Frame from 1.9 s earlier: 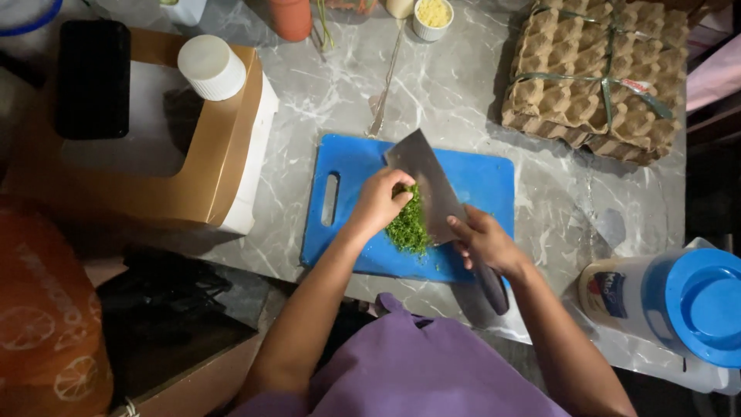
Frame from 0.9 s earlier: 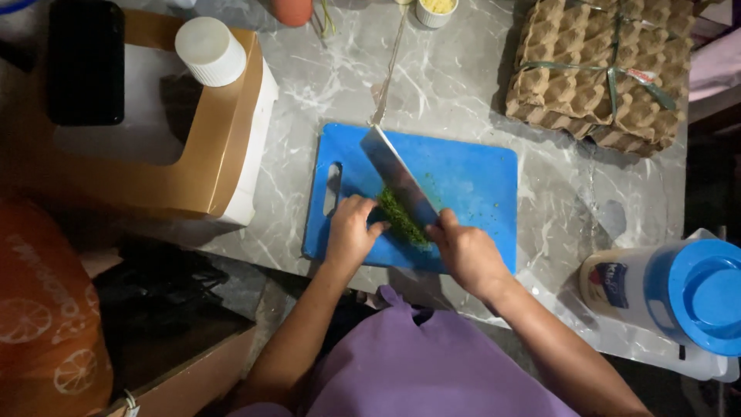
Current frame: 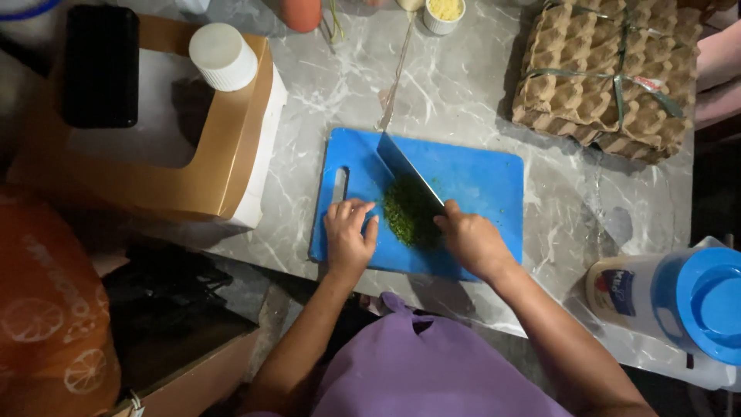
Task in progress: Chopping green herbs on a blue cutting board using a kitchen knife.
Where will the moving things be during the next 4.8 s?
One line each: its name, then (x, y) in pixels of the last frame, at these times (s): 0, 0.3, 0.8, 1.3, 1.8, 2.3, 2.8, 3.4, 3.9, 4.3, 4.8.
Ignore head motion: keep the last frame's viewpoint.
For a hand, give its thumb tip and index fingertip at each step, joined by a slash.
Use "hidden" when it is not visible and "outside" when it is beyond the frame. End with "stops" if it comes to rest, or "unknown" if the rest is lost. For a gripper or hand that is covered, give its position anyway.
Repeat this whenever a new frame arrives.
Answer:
steel cleaver knife: (419, 185) (426, 184) (416, 192) (410, 206) (417, 202) (422, 191) (418, 191) (418, 192) (492, 212) (458, 209) (425, 196)
left hand: (376, 218)/(375, 207) (374, 220)/(373, 207) (374, 217)/(374, 205) (375, 218)/(373, 206) (372, 217)/(373, 206) (373, 220)/(372, 206) (372, 218)/(371, 207) (373, 219)/(372, 207) (406, 254)/(381, 211) (425, 217)/(411, 182) (379, 224)/(375, 213)
right hand: (439, 223)/(449, 217) (443, 221)/(454, 218) (433, 233)/(445, 229) (432, 245)/(442, 242) (436, 243)/(447, 234) (441, 232)/(451, 228) (436, 234)/(448, 229) (436, 234)/(448, 227) (494, 247)/(497, 251) (463, 232)/(463, 248) (442, 241)/(455, 242)

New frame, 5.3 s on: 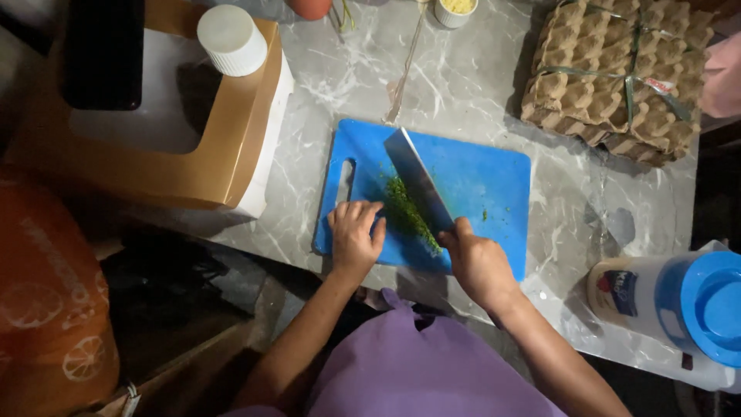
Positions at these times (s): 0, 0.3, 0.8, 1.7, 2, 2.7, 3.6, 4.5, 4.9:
steel cleaver knife: (426, 195) (425, 198) (430, 193) (454, 196) (440, 193) (422, 196) (424, 209) (436, 194) (421, 202)
pile of chopped green herbs: (406, 211) (406, 211) (406, 211) (429, 218) (419, 211) stops
left hand: (384, 219)/(382, 206) (384, 220)/(382, 207) (383, 220)/(382, 205) (423, 192)/(433, 186) (387, 207)/(389, 194) (379, 221)/(374, 208) (378, 216)/(371, 199) (399, 206)/(402, 200) (379, 218)/(376, 211)
right hand: (442, 240)/(457, 238) (442, 245)/(455, 241) (449, 238)/(460, 236) (470, 219)/(466, 212) (457, 234)/(469, 238) (440, 245)/(457, 242) (442, 251)/(457, 248) (450, 241)/(465, 241) (440, 253)/(453, 248)

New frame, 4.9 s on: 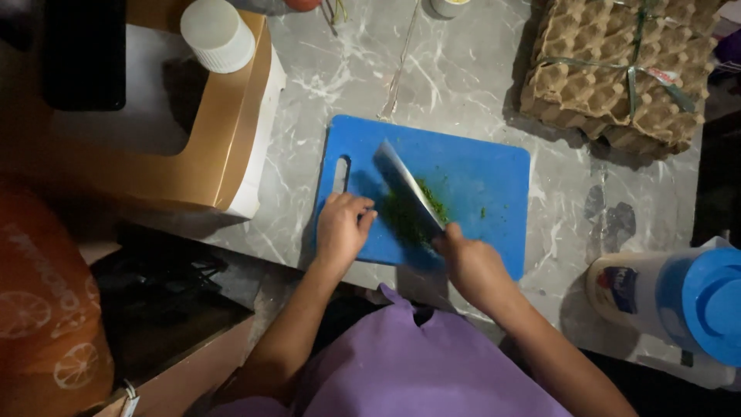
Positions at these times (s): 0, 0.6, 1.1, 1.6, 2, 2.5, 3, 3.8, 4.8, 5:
steel cleaver knife: (417, 197) (411, 209) (418, 197) (414, 191) (416, 197) (430, 197) (461, 212) (424, 186) stops
left hand: (375, 214)/(371, 207) (368, 209)/(364, 205) (378, 214)/(377, 212) (378, 216)/(379, 213) (377, 215)/(380, 213) (381, 218)/(380, 205) (415, 232)/(402, 172) (381, 222)/(379, 213) (376, 199)/(373, 184) (374, 176)/(369, 159)
right hand: (437, 249)/(450, 243) (430, 254)/(443, 251) (435, 240)/(449, 238) (435, 242)/(448, 235) (438, 244)/(451, 234) (446, 243)/(462, 243) (465, 240)/(462, 237) (441, 236)/(457, 237) (446, 230)/(459, 226) (446, 233)/(458, 228)

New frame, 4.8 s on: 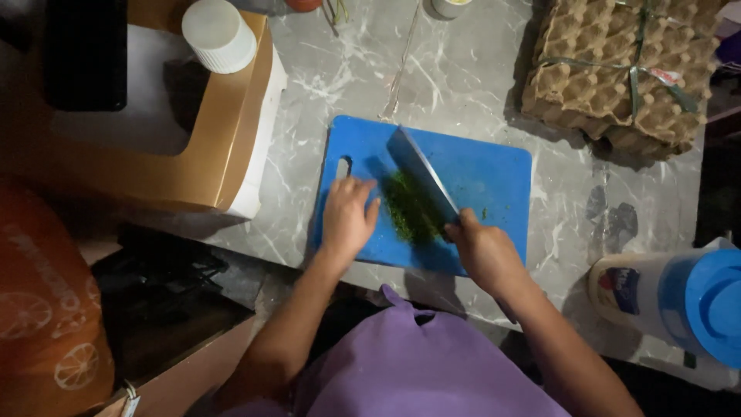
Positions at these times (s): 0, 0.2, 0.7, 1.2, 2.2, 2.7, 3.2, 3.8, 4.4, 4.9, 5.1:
steel cleaver knife: (430, 185) (430, 185) (451, 186) (431, 188) (425, 198) (427, 195) (411, 207) (425, 197) (482, 216) (432, 205) (432, 199)
pile of chopped green herbs: (411, 208) (411, 208) (431, 218) (413, 214) (413, 214) (413, 214) (413, 214) (413, 214) (422, 215) (413, 215) (413, 215)
left hand: (378, 200)/(375, 184) (376, 177)/(372, 159) (433, 196)/(428, 162) (386, 214)/(380, 201) (396, 247)/(392, 225) (397, 197)/(395, 193) (381, 230)/(376, 217) (384, 228)/(380, 211) (413, 235)/(400, 177) (395, 218)/(399, 194) (384, 219)/(380, 209)
right hand: (448, 231)/(461, 227) (448, 234)/(460, 229) (464, 212)/(467, 201) (455, 239)/(470, 228) (444, 244)/(457, 239) (444, 243)/(458, 239) (432, 253)/(446, 248) (444, 241)/(458, 237) (495, 242)/(492, 245) (451, 251)/(465, 246) (450, 252)/(469, 250)

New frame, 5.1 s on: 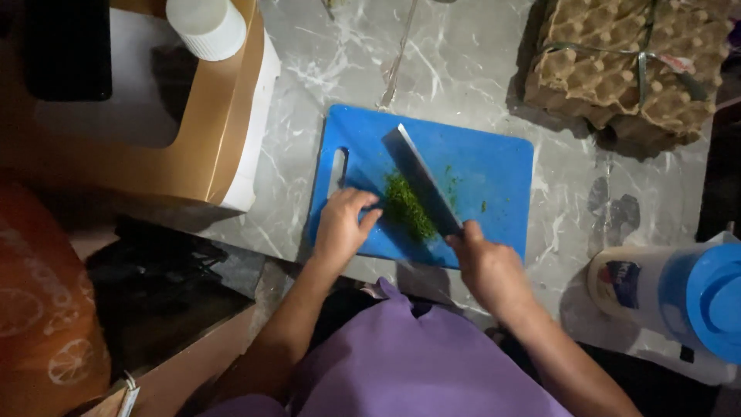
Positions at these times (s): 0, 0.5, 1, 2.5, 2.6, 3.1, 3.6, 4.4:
steel cleaver knife: (430, 192) (423, 197) (429, 189) (433, 189) (430, 188) (425, 185) (423, 188) (471, 198)
left hand: (381, 212)/(377, 202) (383, 232)/(379, 223) (413, 251)/(405, 221) (377, 223)/(369, 215) stops
right hand: (448, 245)/(467, 243) (444, 247)/(459, 244) (446, 236)/(461, 231) (453, 241)/(467, 238) (449, 239)/(463, 237) (441, 235)/(458, 231) (445, 236)/(457, 230) (479, 222)/(477, 220)

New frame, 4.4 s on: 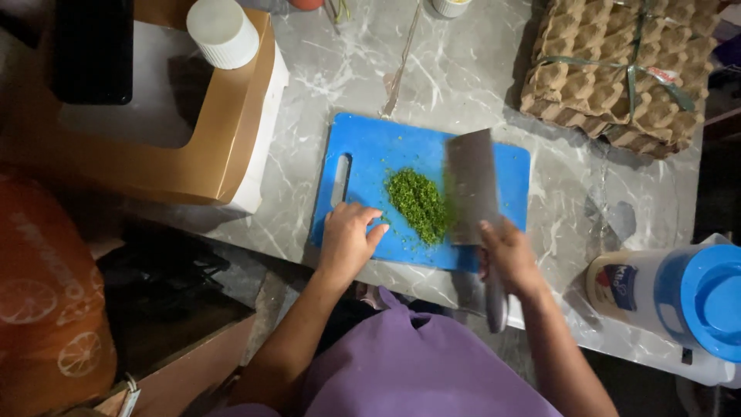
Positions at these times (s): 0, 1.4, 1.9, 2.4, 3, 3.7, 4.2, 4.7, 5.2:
steel cleaver knife: (475, 202) (420, 198) (430, 189) (435, 187) (463, 196) (481, 211) (469, 242) (569, 258) (454, 210)
left hand: (386, 229)/(379, 217) (385, 228)/(378, 215) (386, 228)/(379, 215) (386, 228)/(379, 217) (455, 276)/(462, 221) (433, 214)/(411, 169) (487, 252)/(497, 218) (418, 188)/(396, 145) (421, 205)/(412, 170)
right hand: (482, 225)/(481, 223) (439, 243)/(454, 244) (450, 235)/(464, 233) (454, 231)/(468, 228) (480, 222)/(475, 232) (486, 267)/(503, 248) (502, 290)/(502, 283) (565, 293)/(569, 290) (467, 254)/(479, 255)

